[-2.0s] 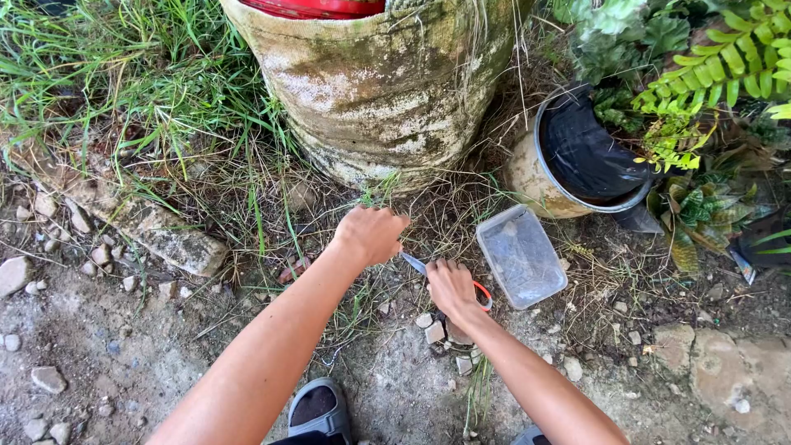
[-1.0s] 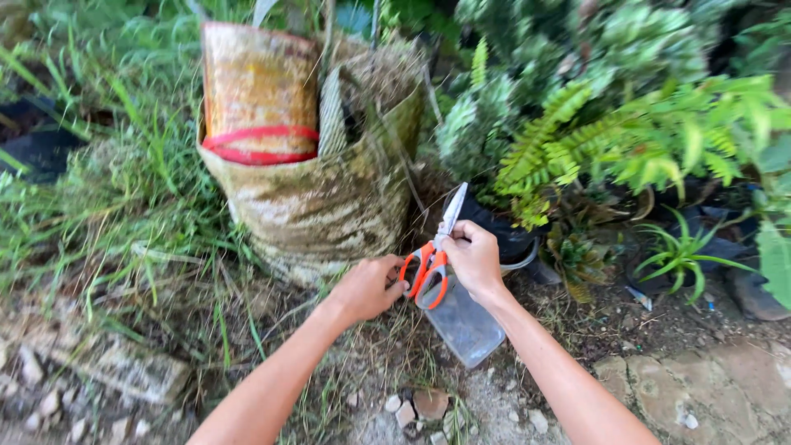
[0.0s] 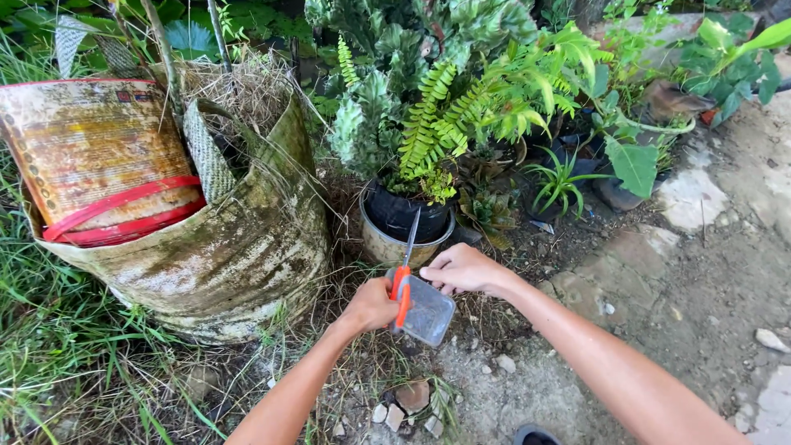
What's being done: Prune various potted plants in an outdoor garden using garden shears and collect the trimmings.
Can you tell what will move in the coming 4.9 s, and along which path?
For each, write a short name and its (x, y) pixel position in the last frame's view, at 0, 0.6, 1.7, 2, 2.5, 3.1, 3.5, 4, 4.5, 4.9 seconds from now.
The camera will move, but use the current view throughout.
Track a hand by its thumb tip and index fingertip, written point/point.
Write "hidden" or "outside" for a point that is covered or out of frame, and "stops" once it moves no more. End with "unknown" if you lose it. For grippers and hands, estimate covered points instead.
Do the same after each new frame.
orange-handled scissors: (404, 272) (393, 280) (374, 224) (376, 225) (377, 211) (383, 208) (379, 216) (381, 218) stops
green fern frond: (424, 116) (424, 116) (433, 104) (433, 102) (441, 103) (442, 100) (440, 102) (446, 115) (425, 138) (421, 164)
left hand: (409, 305)/(397, 304) (389, 300)/(368, 292) (376, 249)/(348, 249) (378, 247)/(350, 251) (377, 232)/(353, 229) (379, 230)/(366, 238) (360, 243)/(356, 243) (373, 248)/(360, 248) stops
right hand: (424, 272)/(429, 277) (435, 237)/(441, 227) (415, 161)/(420, 149) (410, 159)/(416, 148) (420, 159)/(421, 159) (417, 157)/(419, 158) (416, 162)/(419, 161) (416, 181)/(420, 185) (419, 207)/(422, 207) (435, 219)/(439, 218)

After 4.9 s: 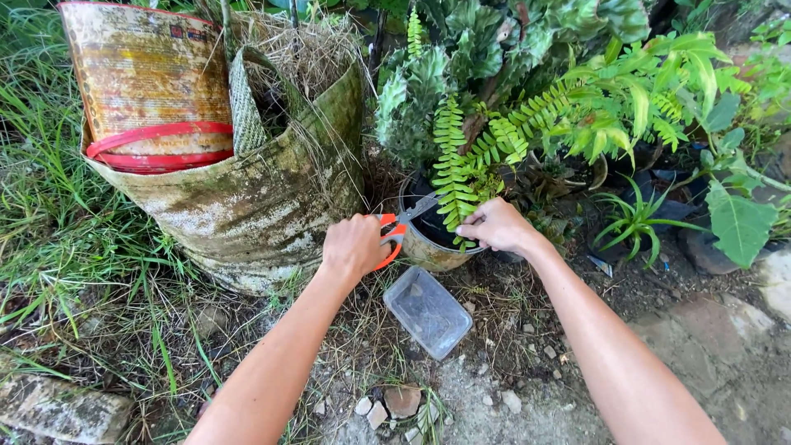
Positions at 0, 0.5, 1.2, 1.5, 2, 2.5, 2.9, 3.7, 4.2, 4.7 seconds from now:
orange-handled scissors: (400, 221) (384, 231) (369, 290) (377, 294) (389, 295) (395, 291) (406, 310) (407, 330) (423, 335) (424, 364)
green fern frond: (452, 169) (454, 239) (466, 275) (468, 279) (482, 300) (485, 302) (477, 335) (466, 334) (506, 324) (500, 333)
left hand: (383, 247)/(366, 243) (374, 252)/(352, 250) (359, 302)/(332, 302) (362, 317)/(346, 316) (376, 318)/(376, 314) (378, 317)/(365, 314) (397, 335)/(378, 340) (410, 352)/(383, 371) (430, 365)/(416, 366) (436, 383)/(425, 389)
right hand: (459, 232)/(465, 232) (484, 282)/(491, 283) (494, 291)/(493, 285) (502, 303)/(503, 293) (531, 338)/(526, 336) (524, 332)/(518, 327) (498, 339)/(492, 321) (450, 318)/(447, 313) (488, 301)/(482, 293) (479, 305)/(479, 304)

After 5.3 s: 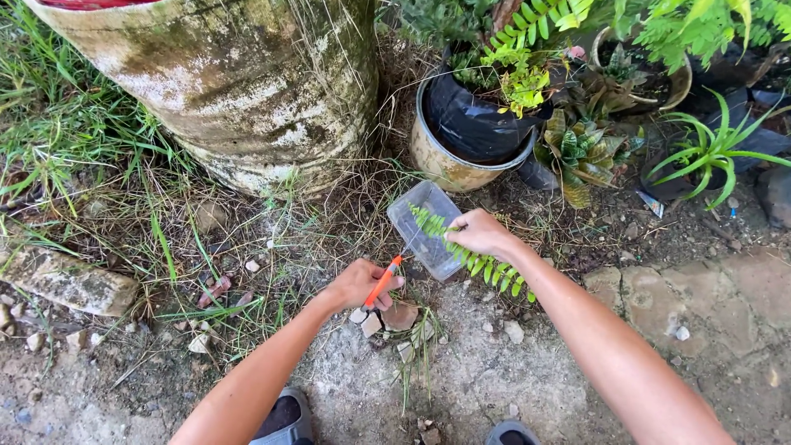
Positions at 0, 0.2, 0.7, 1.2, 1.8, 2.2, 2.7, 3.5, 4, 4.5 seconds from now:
green fern frond: (472, 255) (475, 256) (487, 250) (483, 248) (470, 244) (470, 231) (471, 232) (466, 226) (455, 218) (444, 216)
left hand: (400, 279)/(393, 286) (401, 283)/(389, 297) (407, 294)/(393, 303) (413, 285)/(399, 294) (412, 273)/(403, 291) (415, 283)/(401, 298) (414, 283)/(404, 291) (410, 289)/(401, 300) (413, 288)/(404, 297) (412, 283)/(405, 296)
right hand: (448, 238)/(448, 234) (451, 239)/(450, 240) (463, 230)/(464, 222) (458, 226)/(459, 228) (457, 235)/(457, 242) (460, 221)/(461, 230) (460, 224)/(457, 230) (465, 228)/(464, 233) (454, 219)/(452, 226) (451, 221)/(449, 227)

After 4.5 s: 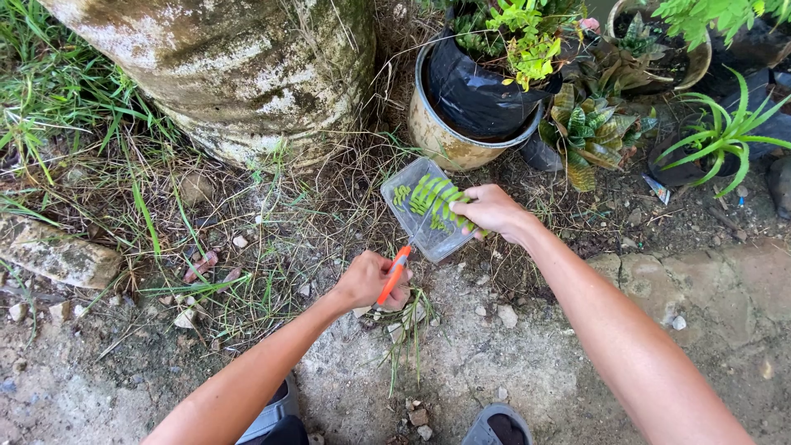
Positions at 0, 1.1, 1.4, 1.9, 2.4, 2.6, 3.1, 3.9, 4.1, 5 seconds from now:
green fern frond: (447, 203) (452, 196) (449, 197) (442, 204) (451, 196) (456, 186) (446, 200) (442, 198) (451, 194) (449, 192)
right hand: (454, 209)/(452, 215) (461, 206)/(458, 211) (461, 207)/(458, 212) (458, 215)/(456, 221) (467, 210)/(464, 212) (470, 201)/(468, 204) (457, 212)/(455, 212) (454, 225)/(450, 223) (463, 213)/(456, 200) (464, 203)/(458, 201)

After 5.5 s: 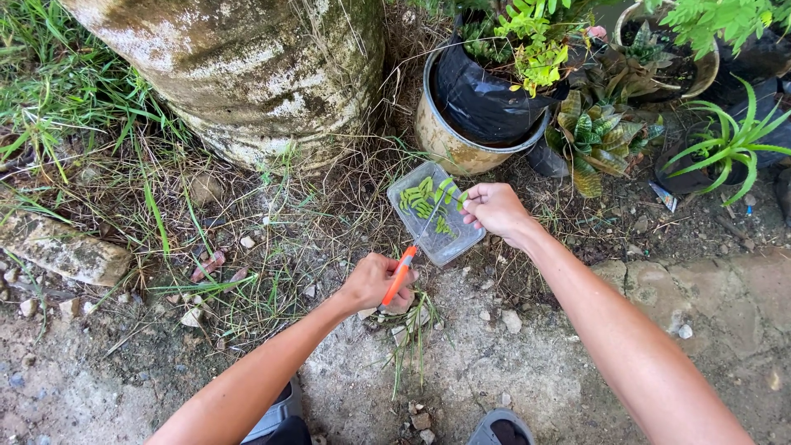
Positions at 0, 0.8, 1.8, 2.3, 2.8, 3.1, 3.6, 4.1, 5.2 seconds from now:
orange-handled scissors: (408, 256) (407, 262) (409, 256) (403, 263) (406, 272) (404, 267) (388, 257) (379, 250) (397, 225)
clear plastic container: (435, 213) (435, 213) (435, 213) (435, 213) (435, 213) (431, 216) (415, 216) (409, 206) (407, 226)
green fern frond: (450, 193) (456, 203) (449, 202) (449, 210) hidden hidden hidden hidden hidden
left hand: (415, 276)/(408, 285) (416, 282)/(406, 297) (414, 277)/(405, 289) (413, 280)/(405, 298) (412, 291)/(402, 304) (409, 288)/(402, 299) (397, 272)/(392, 285) (389, 268)/(384, 279) (387, 247)/(365, 227)
right hand: (467, 205)/(461, 204) (467, 209)/(461, 207) (456, 208)/(453, 204) (459, 216)/(450, 214) (459, 212)/(457, 208) (455, 237)/(470, 198) (443, 232)/(445, 215) (443, 218)/(440, 204) (486, 181)/(490, 172)

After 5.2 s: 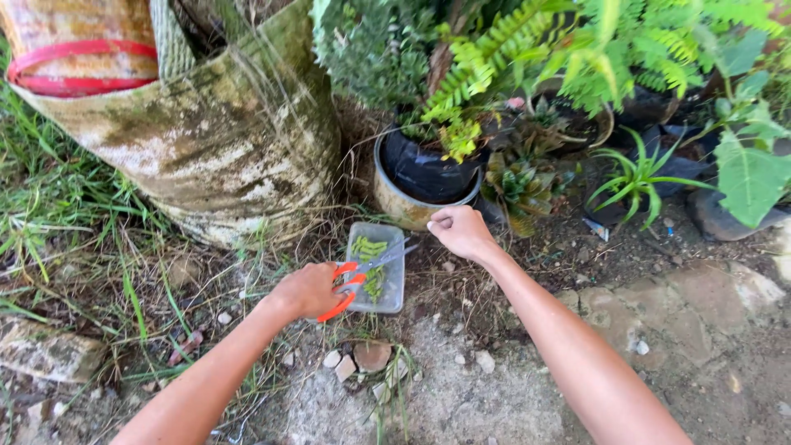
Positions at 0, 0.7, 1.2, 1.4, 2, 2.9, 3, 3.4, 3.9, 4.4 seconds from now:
orange-handled scissors: (358, 272) (400, 226) (410, 178) (388, 159) (367, 144) (381, 151) (376, 152) (365, 163) (348, 183) (328, 210)
green fern frond: (488, 52) (488, 52) (488, 52) (488, 52) (481, 62) (472, 58) (473, 56) (466, 71) (448, 142) (403, 231)
left hand: (351, 293)/(331, 277) (392, 243)/(375, 224) (408, 197)/(384, 184) (381, 176)/(375, 152) (363, 165)/(334, 162) (358, 164)/(350, 170) (358, 167)/(347, 168) (355, 180)/(343, 179) (343, 201)/(314, 198) (312, 221)/(296, 211)
right hand: (431, 226)/(435, 218) (480, 183)/(481, 183) (494, 167)/(495, 166) (479, 155)/(479, 152) (460, 114)/(467, 111) (442, 98)/(452, 104) (444, 98)/(457, 102) (446, 112)/(456, 111) (423, 205)/(425, 203) (424, 266)/(425, 264)

